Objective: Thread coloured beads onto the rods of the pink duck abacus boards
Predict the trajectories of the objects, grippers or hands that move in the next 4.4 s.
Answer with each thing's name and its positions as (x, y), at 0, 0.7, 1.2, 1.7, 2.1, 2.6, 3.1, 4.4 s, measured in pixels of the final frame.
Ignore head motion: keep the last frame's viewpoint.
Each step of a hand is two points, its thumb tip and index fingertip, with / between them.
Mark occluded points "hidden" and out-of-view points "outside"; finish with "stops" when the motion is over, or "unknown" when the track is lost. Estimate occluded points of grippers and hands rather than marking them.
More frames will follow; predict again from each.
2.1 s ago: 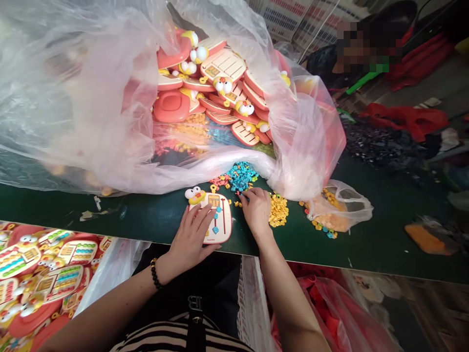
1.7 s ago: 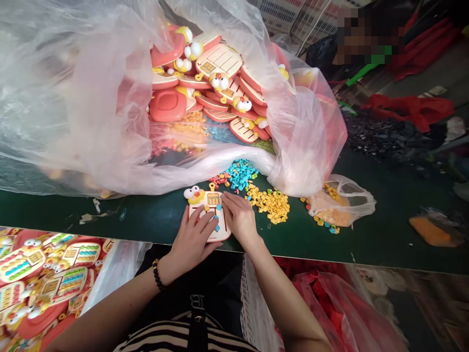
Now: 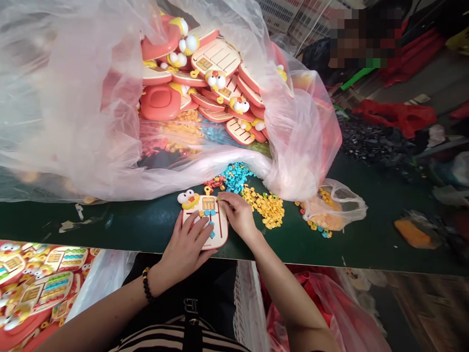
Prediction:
green bead: (218, 200) (218, 198) (216, 200) (218, 201) (218, 200) (224, 195) (218, 203) (221, 223)
right hand: (222, 200)/(216, 199) (224, 200)/(218, 197) (221, 202)/(214, 201) (220, 200)/(216, 200) (219, 196)/(216, 198) (226, 197)/(223, 196) (220, 207)/(212, 203) (222, 210)/(214, 208)

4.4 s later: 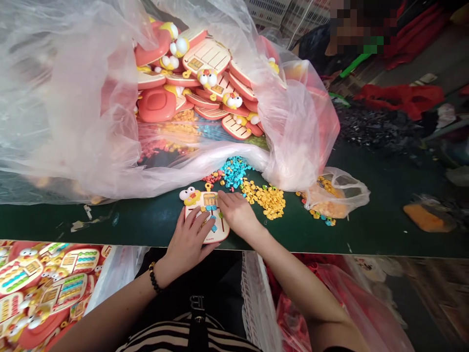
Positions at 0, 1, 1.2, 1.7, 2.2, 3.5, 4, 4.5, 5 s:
green bead: hidden (221, 192) (219, 196) (220, 201) (224, 224) stops
green bead: hidden hidden hidden hidden hidden hidden hidden (240, 207) (221, 195)
right hand: (223, 203)/(214, 202) (222, 187)/(217, 187) (219, 191)/(212, 192) (220, 196)/(213, 194) (268, 186)/(261, 183) (270, 206)/(265, 202) (259, 196)/(255, 197) (242, 207)/(240, 203) (223, 193)/(218, 192)

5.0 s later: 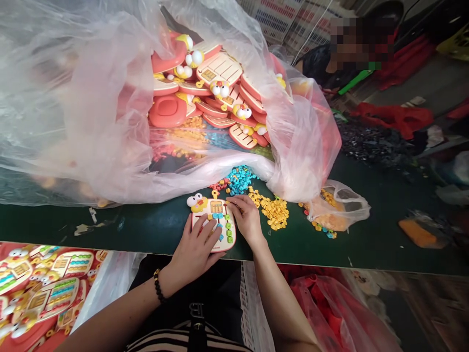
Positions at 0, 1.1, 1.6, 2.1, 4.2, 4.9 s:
pink duck abacus board: (214, 224) (216, 221) (170, 269) outside hidden hidden
large translucent plastic bag: (154, 113) (154, 113) (154, 113) (154, 113) (199, 107) (197, 115)
green bead: (230, 240) (230, 240) (191, 292) hidden hidden hidden
green bead: (229, 233) (229, 233) (188, 281) hidden hidden hidden
green bead: (227, 203) (228, 218) (185, 260) hidden hidden hidden
left hand: (223, 248)/(221, 230) (224, 248)/(223, 230) (174, 285)/(173, 281) (72, 295)/(33, 305) (160, 131)/(168, 131) (177, 156)/(193, 152)
right hand: (230, 201)/(224, 200) (229, 211)/(220, 201) (248, 207)/(240, 196) (229, 208)/(226, 193) (154, 143)/(158, 133) (184, 185)/(177, 175)

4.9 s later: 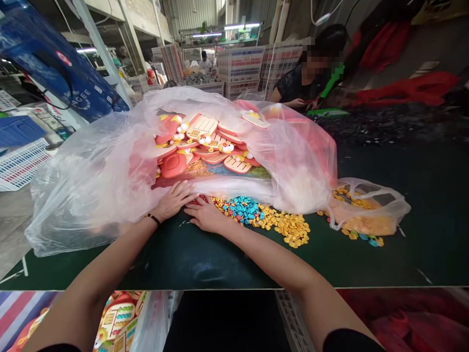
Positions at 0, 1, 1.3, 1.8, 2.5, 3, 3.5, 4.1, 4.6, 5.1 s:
pink duck abacus board: (174, 165) (164, 169) (161, 210) (175, 281) (211, 250) (212, 250) (220, 259) stops
large translucent plastic bag: (187, 164) (172, 160) stops
left hand: (182, 197)/(195, 190) (174, 168)/(175, 160) (150, 225)/(139, 209) (173, 307)/(154, 280) (221, 276)/(221, 251) (220, 275)/(221, 249) (233, 292)/(226, 254) (234, 293)/(224, 256) (233, 291)/(224, 254) (234, 291)/(219, 251)
right hand: (190, 219)/(185, 212) (224, 240)/(214, 239) (225, 237)/(214, 229) (203, 235)/(195, 230) (219, 225)/(215, 224) (222, 251)/(212, 239) (239, 215)/(234, 216) (231, 237)/(226, 233) (214, 240)/(207, 239) (231, 240)/(223, 232)

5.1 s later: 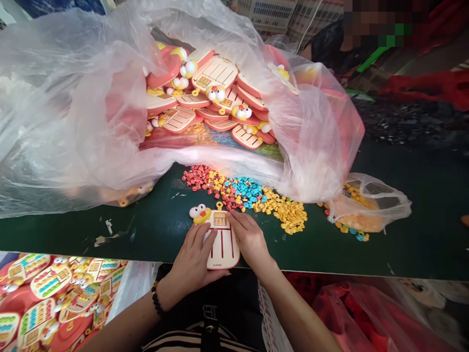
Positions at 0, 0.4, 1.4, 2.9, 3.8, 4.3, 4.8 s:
red bead: hidden hidden (220, 233) hidden (201, 258) (201, 258) hidden
left hand: (227, 269)/(217, 231) (229, 276)/(216, 229) (222, 277)/(222, 235) (214, 275)/(207, 247) (216, 270)/(202, 239) (216, 274)/(205, 235) (221, 271)/(219, 236)
right hand: (231, 222)/(223, 212) (224, 232)/(212, 227) (225, 211)/(222, 211) (202, 241)/(194, 244) (206, 231)/(198, 230) (226, 212)/(219, 211) (231, 221)/(223, 213)

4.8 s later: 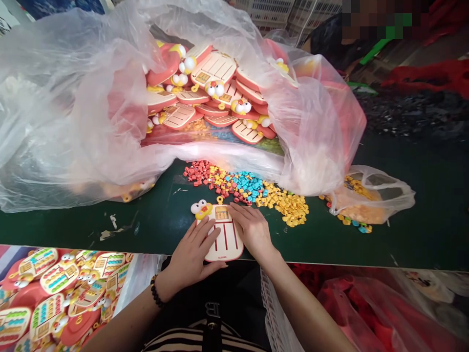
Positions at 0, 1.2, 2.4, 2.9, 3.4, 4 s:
left hand: (224, 262)/(222, 229) (229, 255)/(224, 218) (228, 255)/(223, 215) (230, 257)/(225, 216) (225, 257)/(231, 225) (227, 258)/(226, 225)
right hand: (234, 215)/(225, 207) (246, 204)/(245, 201) (238, 209)/(228, 204) (243, 198)/(236, 195) (239, 218)/(231, 211) (241, 191)/(234, 190)

